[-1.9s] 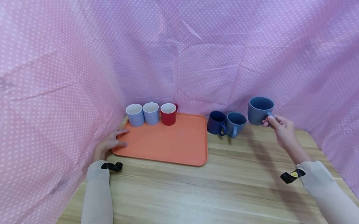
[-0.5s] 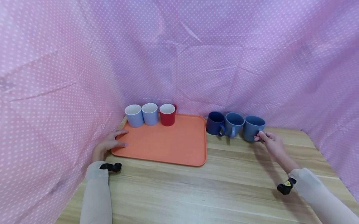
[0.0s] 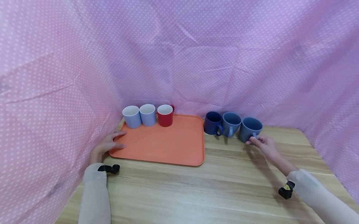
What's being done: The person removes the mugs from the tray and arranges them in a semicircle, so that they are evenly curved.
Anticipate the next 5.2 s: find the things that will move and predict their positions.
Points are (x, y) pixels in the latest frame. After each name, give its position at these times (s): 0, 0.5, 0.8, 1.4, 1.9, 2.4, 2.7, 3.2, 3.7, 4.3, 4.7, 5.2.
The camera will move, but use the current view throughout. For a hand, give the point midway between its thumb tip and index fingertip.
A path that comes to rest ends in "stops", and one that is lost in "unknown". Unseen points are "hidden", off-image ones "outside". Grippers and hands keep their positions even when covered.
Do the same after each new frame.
right hand: (250, 141) (244, 142) (240, 142) (239, 142) (243, 140) (229, 131) (216, 122) (194, 115) (183, 113) (176, 108) (171, 107) (170, 109)

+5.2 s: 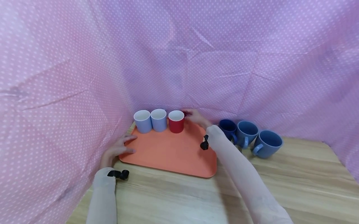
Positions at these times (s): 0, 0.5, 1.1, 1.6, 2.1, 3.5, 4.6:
red mug with white interior: (176, 121) (176, 125) (179, 128) (182, 133) (184, 136) (188, 136) (197, 121)
right hand: (182, 115) (186, 123) (184, 136) (187, 142) (189, 145) (196, 141) (205, 127)

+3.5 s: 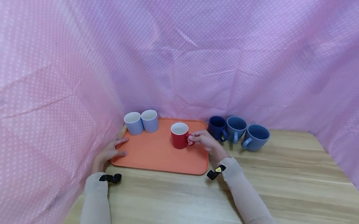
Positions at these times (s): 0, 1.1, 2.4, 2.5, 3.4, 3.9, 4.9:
red mug with white interior: (179, 135) (186, 120) (250, 113) (257, 114) (287, 135) (281, 146) (276, 148)
right hand: (187, 139) (194, 126) (262, 117) (269, 118) (299, 138) (292, 149) (269, 161)

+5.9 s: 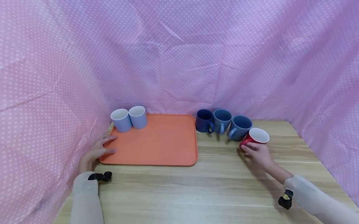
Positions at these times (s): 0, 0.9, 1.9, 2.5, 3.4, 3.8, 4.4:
right hand: (243, 148) (243, 149) (207, 133) (163, 120) (145, 114) (140, 115) (142, 114)

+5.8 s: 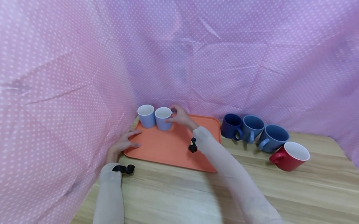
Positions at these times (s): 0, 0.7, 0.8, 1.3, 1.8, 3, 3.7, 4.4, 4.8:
light blue mug with white interior: (164, 119) (166, 123) (166, 123) (168, 130) (189, 118) (281, 125) (321, 134) (330, 162) (324, 172)
right hand: (165, 117) (172, 126) (171, 128) (175, 131) (198, 123) (296, 131) (339, 143) (351, 172) (341, 182)

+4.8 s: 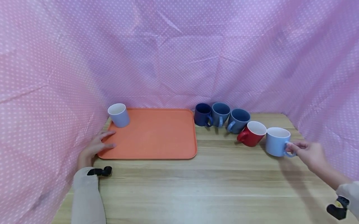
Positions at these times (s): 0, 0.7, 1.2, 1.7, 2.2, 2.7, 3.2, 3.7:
light blue mug with white interior: (277, 142) (274, 146) (270, 148) (266, 151) stops
right hand: (290, 147) (277, 158) (264, 160) (248, 152) (245, 153) (244, 153) (243, 152) (237, 144)

